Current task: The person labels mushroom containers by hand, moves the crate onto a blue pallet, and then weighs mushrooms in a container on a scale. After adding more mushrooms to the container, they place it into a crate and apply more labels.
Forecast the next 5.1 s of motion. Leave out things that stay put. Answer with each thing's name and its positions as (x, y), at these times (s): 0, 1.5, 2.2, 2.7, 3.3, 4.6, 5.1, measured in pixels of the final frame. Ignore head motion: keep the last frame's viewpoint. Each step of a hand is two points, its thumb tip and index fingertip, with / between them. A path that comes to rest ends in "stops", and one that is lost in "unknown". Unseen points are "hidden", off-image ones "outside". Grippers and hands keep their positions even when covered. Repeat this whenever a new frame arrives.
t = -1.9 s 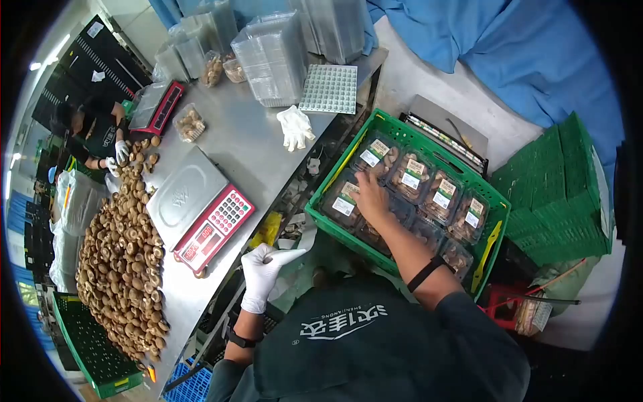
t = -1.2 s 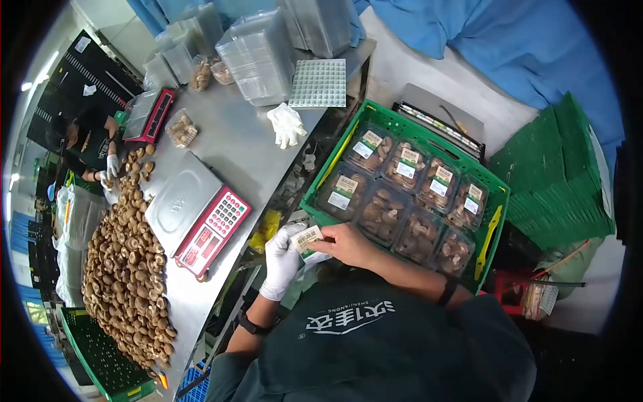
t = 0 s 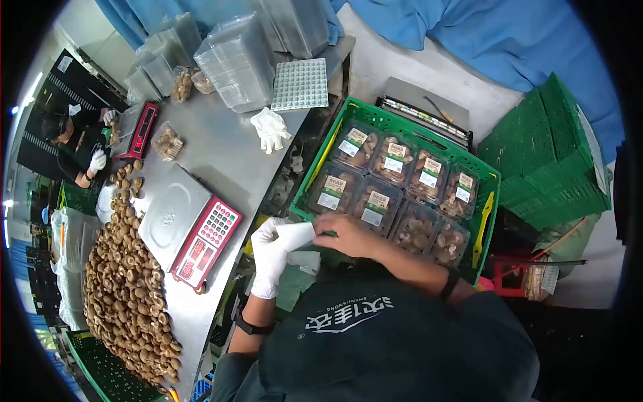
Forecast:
strip of product labels: (296, 238) (322, 244) (313, 248) (336, 249) (336, 248) (274, 253) (265, 274)
green and white product label: hidden hidden (317, 247) (339, 248) hidden (449, 244) (449, 244)
left hand: (300, 231)/(293, 226) (320, 238)/(313, 240) (296, 230)/(293, 206) (329, 245)/(329, 234) (333, 246)/(327, 244) (273, 257)/(266, 264) (257, 289)/(239, 269)
right hand: (317, 244)/(312, 233) (419, 220)/(423, 217) (322, 247)/(328, 246) (347, 235)/(348, 231) (403, 237)/(402, 223) (290, 259)/(280, 240) (267, 273)/(274, 267)

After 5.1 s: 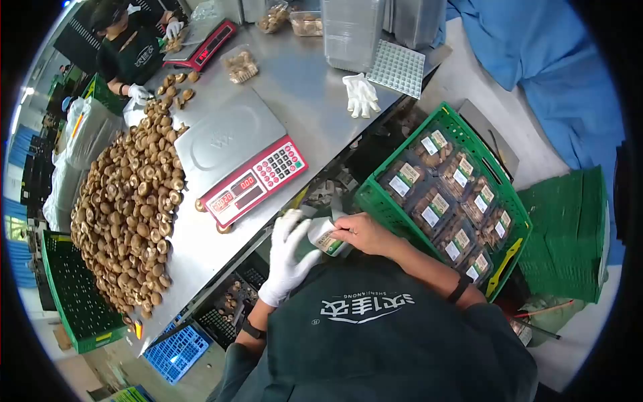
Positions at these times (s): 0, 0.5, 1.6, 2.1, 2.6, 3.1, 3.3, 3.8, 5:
sheet of small green stickers: (397, 68) (397, 68) (397, 68) (395, 69) (423, 61) (420, 214) (430, 237) (452, 281) (450, 281)
strip of product labels: (325, 236) (339, 235) (309, 193) stops
left hand: (314, 249)/(308, 221) (329, 231)/(329, 235) (302, 196)/(305, 197) (291, 260)/(296, 260) (321, 185)/(327, 181) (393, 175)/(398, 178) (424, 209)/(424, 211) (457, 253)/(454, 227) (445, 250)/(450, 257)
right hand: (334, 235)/(341, 232) (337, 223)/(338, 223) (387, 123)/(385, 123) (411, 85)/(415, 89) (456, 79)/(454, 82) (457, 247)/(457, 243) (493, 241)/(502, 228) (479, 253)/(479, 246) (464, 271)/(466, 267)

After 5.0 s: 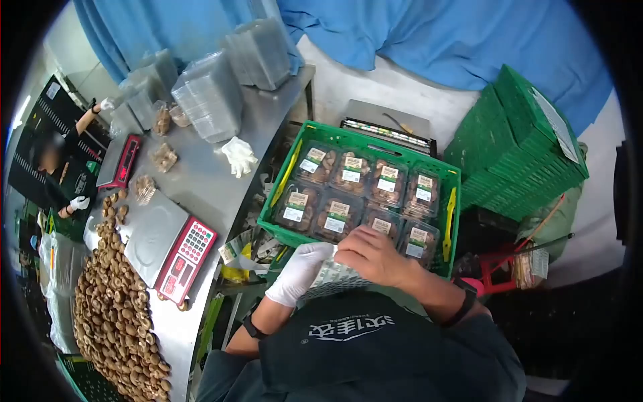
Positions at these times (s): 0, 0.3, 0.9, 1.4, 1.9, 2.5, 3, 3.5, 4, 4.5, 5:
sheet of small green stickers: (337, 275) (342, 259) (302, 247) (297, 246) (307, 235) (313, 245) (326, 254) (328, 254) (319, 241) (313, 256) (310, 253)
left hand: (326, 250)/(336, 253) (289, 242)/(299, 250) (240, 245)/(256, 238) (239, 243)/(250, 240) (253, 229)/(267, 231) (263, 237)/(246, 215) (282, 247)/(280, 242) (280, 244)/(279, 246) (271, 241)/(271, 247) (259, 229)/(265, 234) (259, 227)/(261, 231)
right hand: (346, 260)/(340, 256) (423, 183)/(426, 179) (432, 191)/(439, 180) (393, 185)/(397, 182) (360, 205)/(357, 204) (353, 220)/(355, 219) (359, 217)/(362, 219) (364, 215)/(371, 218) (361, 216)/(368, 216) (355, 219)/(363, 220) (350, 225)/(345, 209)

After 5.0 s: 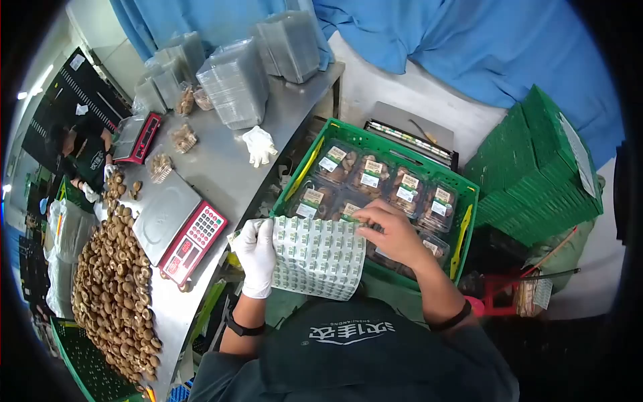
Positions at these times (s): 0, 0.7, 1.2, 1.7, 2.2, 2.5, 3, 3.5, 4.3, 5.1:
sheet of small green stickers: (316, 257) (291, 250) (268, 252) (257, 248) (260, 252) (268, 257) (257, 260) (231, 269) (258, 257) (284, 264)
left hand: (269, 222)/(271, 226) (246, 219)/(247, 227) (218, 240)/(219, 235) (211, 243)/(215, 242) (225, 232)/(225, 238) (235, 234)/(234, 234) (220, 238)/(221, 243) (195, 258)/(199, 257) (222, 239)/(223, 243) (260, 236)/(258, 237)
right hand: (361, 232)/(359, 215) (377, 187)/(378, 189) (381, 177)/(385, 166) (339, 162)/(340, 165) (297, 198)/(294, 191) (290, 226)/(279, 217) (316, 192)/(318, 191) (319, 206)/(326, 199) (359, 224)/(359, 227) (295, 240)/(291, 230)

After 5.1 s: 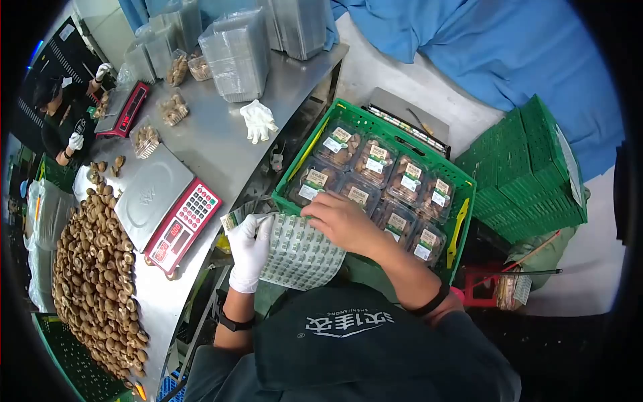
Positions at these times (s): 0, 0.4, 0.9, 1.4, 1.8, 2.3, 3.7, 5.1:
sheet of small green stickers: (299, 251) (299, 254) (284, 249) (281, 246) (281, 243) (265, 215) (246, 131) (246, 131)
clear box of mushrooms: (145, 141) (145, 141) (145, 141) (145, 141) (145, 141) (145, 141) (145, 141) (146, 122)
left hand: (269, 220)/(267, 221) (260, 216)/(256, 224) (239, 214)/(240, 218) (228, 216)/(232, 218) (231, 213)/(236, 217) (211, 198)/(218, 201) (178, 135)/(165, 127) (131, 128)/(133, 129)
right hand: (312, 225)/(308, 214) (367, 201)/(368, 198) (403, 234)/(409, 226) (439, 241)/(440, 243) (428, 250)/(428, 254) (413, 230)/(415, 230) (315, 152)/(314, 152) (184, 105)/(200, 101)

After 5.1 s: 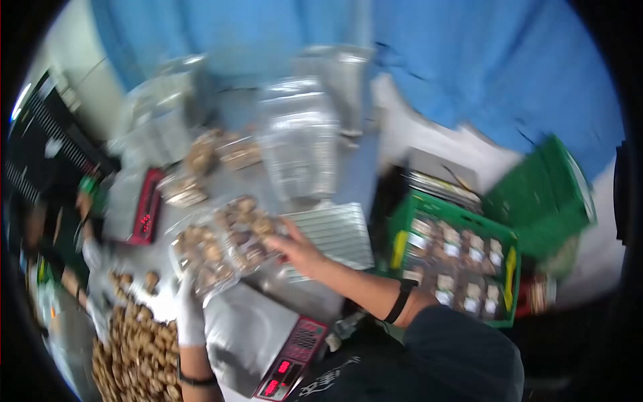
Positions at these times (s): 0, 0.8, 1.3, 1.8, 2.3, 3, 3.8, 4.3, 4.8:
clear box of mushrooms: (248, 232) (463, 249) (458, 239) stops
clear box of mushrooms: (203, 255) (434, 231) (425, 228) stops
clear box of mushrooms: (240, 152) (240, 152) (240, 152) (240, 152) (240, 152) (240, 152) (300, 265) (340, 279) (349, 280)
wrapped stack of empty clear containers: (298, 143) (298, 143) (298, 143) (298, 143) (298, 143) (298, 143) (298, 143) (302, 134) (321, 116)
left hand: (188, 273)/(186, 267) (442, 238)/(430, 219) (435, 241)/(432, 227) (388, 339)/(385, 331) (315, 361)/(305, 337) (228, 161)/(218, 138) (274, 268)/(292, 255) (301, 161)/(284, 149) (332, 158)/(318, 150)
right hand: (270, 240)/(274, 220) (486, 265)/(473, 263) (479, 250)/(474, 247) (469, 253)/(478, 241) (487, 290)/(484, 287) (322, 311)/(319, 307) (327, 251)/(310, 256) (363, 272)/(345, 267) (369, 289)/(353, 272)

